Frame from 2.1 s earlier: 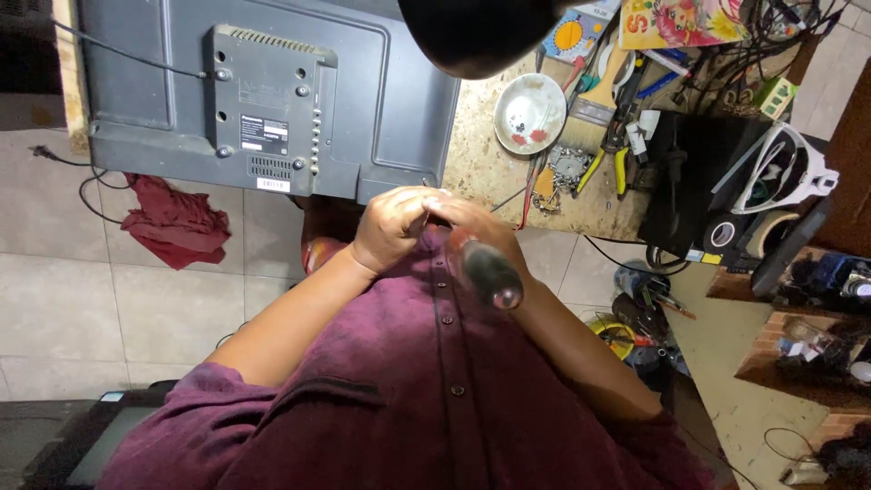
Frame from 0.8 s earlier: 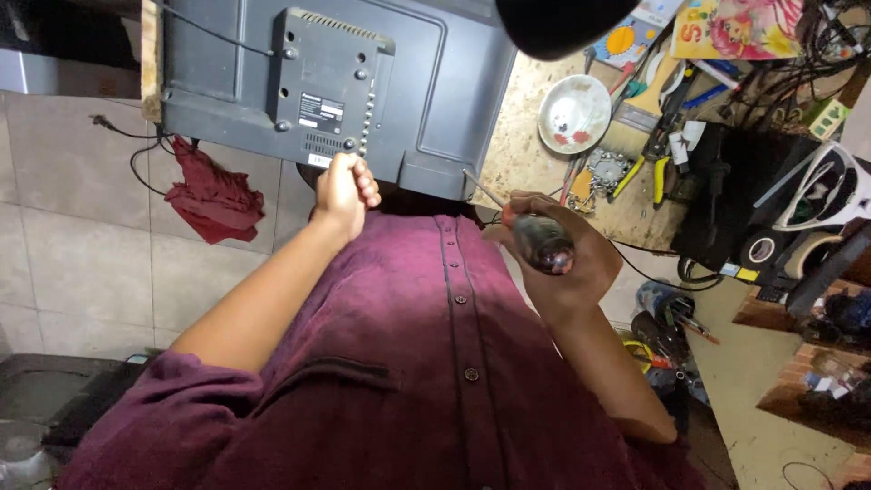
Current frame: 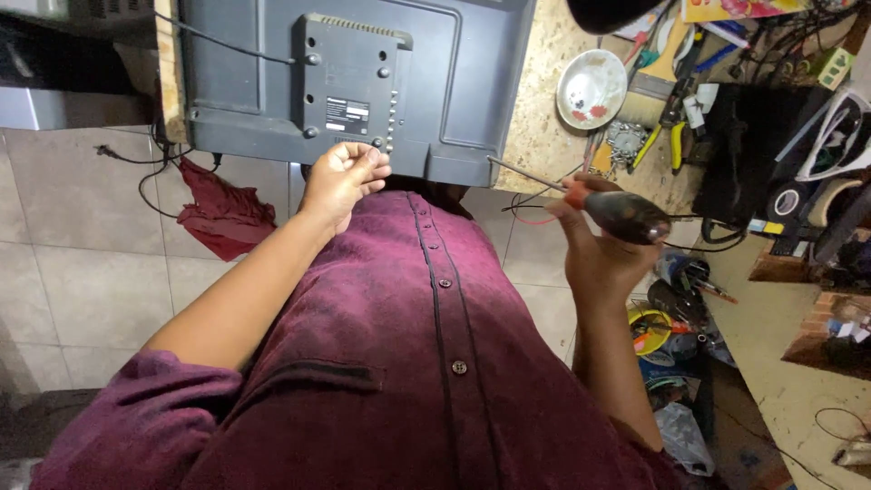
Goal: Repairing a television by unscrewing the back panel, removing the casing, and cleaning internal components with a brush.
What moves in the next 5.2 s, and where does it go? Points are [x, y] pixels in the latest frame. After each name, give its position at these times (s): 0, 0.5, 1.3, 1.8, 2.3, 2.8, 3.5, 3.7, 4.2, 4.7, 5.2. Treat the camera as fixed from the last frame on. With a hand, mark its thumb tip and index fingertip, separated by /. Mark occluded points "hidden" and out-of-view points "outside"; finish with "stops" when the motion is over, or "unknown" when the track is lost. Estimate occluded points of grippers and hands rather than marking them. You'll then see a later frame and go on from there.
long screwdriver with red and black handle: [572, 193] [594, 226] [570, 260] [518, 251] [410, 229] [372, 222] [318, 208] [336, 193] [323, 193] [305, 186] [301, 177]
left hand: [372, 150]/[368, 152] [389, 161]/[389, 159] [355, 180]/[370, 175] [323, 181]/[341, 182] [337, 150]/[352, 142] [341, 155]/[355, 144] [315, 168]/[310, 160] [315, 171]/[309, 154] [313, 168]/[307, 152] [323, 168]/[308, 152] [307, 167]/[300, 164]
right hand: [545, 204]/[577, 191] [543, 203]/[544, 199] [540, 249]/[556, 241] [482, 239]/[491, 233] [375, 218]/[373, 216] [346, 213]/[335, 214] [277, 204]/[271, 187] [302, 197]/[294, 179] [294, 197]/[295, 189] [302, 186]/[293, 168] [299, 186]/[312, 180]

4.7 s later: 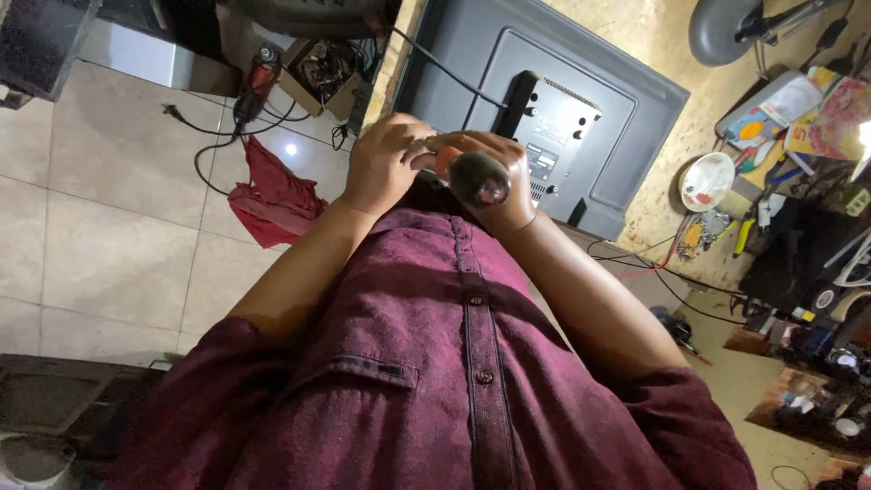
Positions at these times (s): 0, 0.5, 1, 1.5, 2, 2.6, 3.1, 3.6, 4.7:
long screwdriver with red and black handle: [444, 159] [440, 150] [478, 151] [634, 235] [624, 233] [646, 234] [840, 295] [777, 285] [746, 376]
dark grey flat-screen television: [539, 116] [539, 116] [539, 116] [567, 115] [559, 119] [562, 104] [553, 120] stops
left hand: [439, 149]/[435, 130] [427, 143]/[427, 138] [448, 161]/[445, 107] [437, 177]/[450, 129] [449, 173]/[463, 127] [473, 173]/[479, 127] [518, 282]/[522, 268] [619, 306]/[622, 299] [674, 205]/[673, 209]
right hand: [442, 158]/[438, 139] [436, 157]/[446, 155] [469, 154]/[471, 139] [608, 267]/[638, 264] [628, 250]/[642, 241] [634, 250]/[652, 251] [820, 292]/[827, 285] [804, 298]/[790, 281] [759, 390]/[763, 390]

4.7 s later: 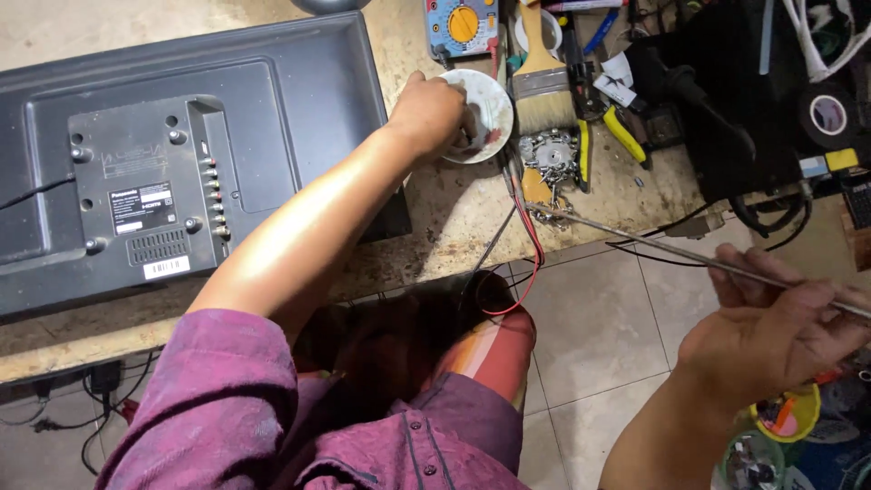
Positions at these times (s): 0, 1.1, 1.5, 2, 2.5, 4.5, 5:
long screwdriver with red and black handle: [776, 282] outside outside outside outside hidden hidden
small screw: hidden [417, 281] [403, 322] [403, 330] [401, 327] hidden hidden
left hand: [455, 130]/[463, 134] [407, 283]/[417, 281] [393, 320]/[403, 322] [393, 331]/[405, 332] [391, 325]/[404, 331] [391, 264]/[398, 253] [383, 280]/[399, 267]
right hand: [827, 295]/[841, 286] outside outside outside outside unknown

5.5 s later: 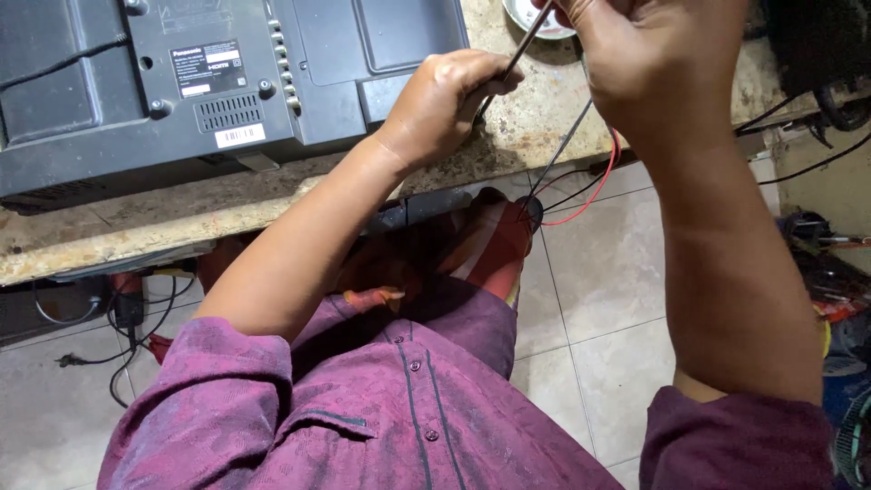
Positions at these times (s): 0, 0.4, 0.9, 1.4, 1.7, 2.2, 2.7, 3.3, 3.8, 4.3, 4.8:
long screwdriver with red and black handle: hidden [580, 23] outside [866, 215] [712, 254] [538, 289] [420, 284] [153, 217] outside outside outside
left hand: [498, 94]/[521, 76] [520, 80]/[528, 60] [528, 47]/[520, 43] [531, 10]/[526, 9] [409, 196]/[404, 188] [306, 314]/[297, 305] [280, 330]/[276, 316] [188, 290]/[190, 278] [111, 225]/[103, 215] [114, 209]/[116, 204] [95, 207]/[81, 199]

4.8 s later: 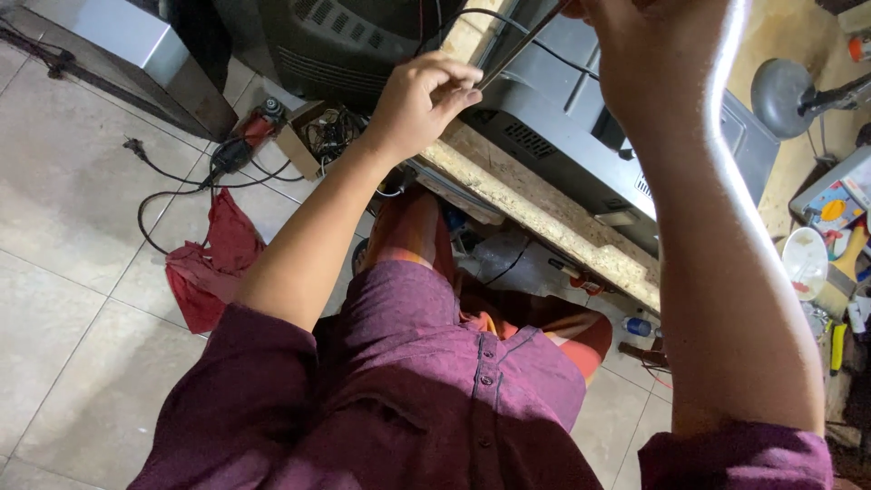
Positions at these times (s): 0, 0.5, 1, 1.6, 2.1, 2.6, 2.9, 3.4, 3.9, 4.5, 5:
long screwdriver with red and black handle: [542, 26] [545, 26] [548, 28] outside [766, 84] outside [851, 348] [819, 318] [835, 322] stops
wooden paintbrush with red tip: [858, 276] [858, 276] [858, 276] [858, 276] [858, 276] [858, 276] [858, 276] [858, 276] [858, 276] outside [854, 115]
left hand: [481, 94]/[478, 81] [519, 88]/[506, 65] [509, 73]/[517, 61] [515, 75]/[519, 66] [535, 76]/[545, 32] [503, 94]/[509, 43] [497, 107]/[504, 59] [561, 113]/[568, 60] [515, 116]/[522, 58] [511, 127]/[511, 68] [513, 132]/[507, 72]
right hand: outside outside outside [574, 5]/outside [651, 119]/[669, 88] [854, 378]/[839, 358] [844, 346]/[846, 345] [815, 329]/[816, 327] [852, 320]/[849, 318] outside [786, 113]/[807, 97]

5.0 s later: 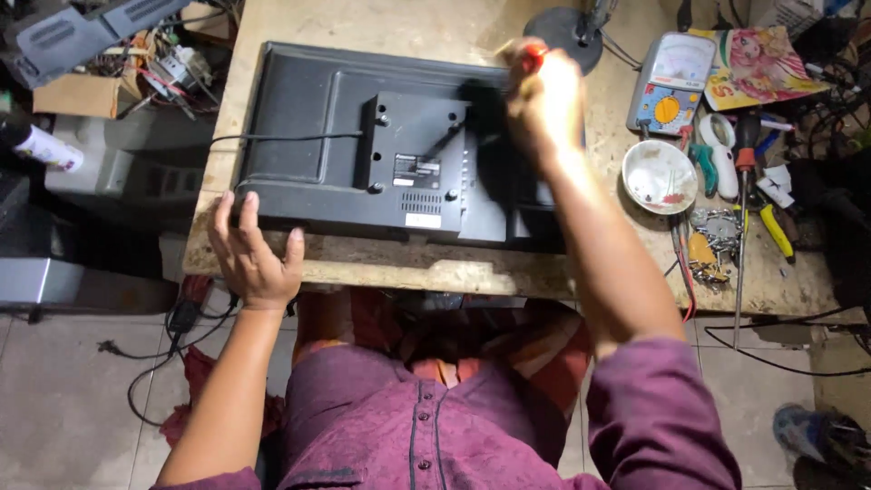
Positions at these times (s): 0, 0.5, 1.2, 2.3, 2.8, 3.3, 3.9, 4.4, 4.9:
dark grey flat-screen television: [411, 147] [411, 147] [411, 147] [411, 147] [411, 147] [411, 147] [411, 147] [445, 163] [434, 174]
wooden paintbrush with red tip: [528, 71] [537, 104] [403, 39] [348, 199] [405, 280] [662, 275] [639, 268] [626, 215] [626, 215]
left hand: [299, 228]/[253, 193] [296, 225]/[250, 192] [303, 238]/[253, 212] [292, 232]/[249, 216] [356, 234]/[342, 194] [437, 152]/[407, 113] [474, 123]/[439, 81] [494, 160]/[452, 105] [541, 266]/[567, 244]
right hand: [504, 87]/[505, 69] [529, 116]/[538, 101] [396, 71]/[407, 54] [355, 212]/[343, 179] [413, 277]/[403, 250] [637, 274]/[656, 255] [640, 268]/[656, 266] [581, 269]/[598, 204] [579, 272]/[589, 211]

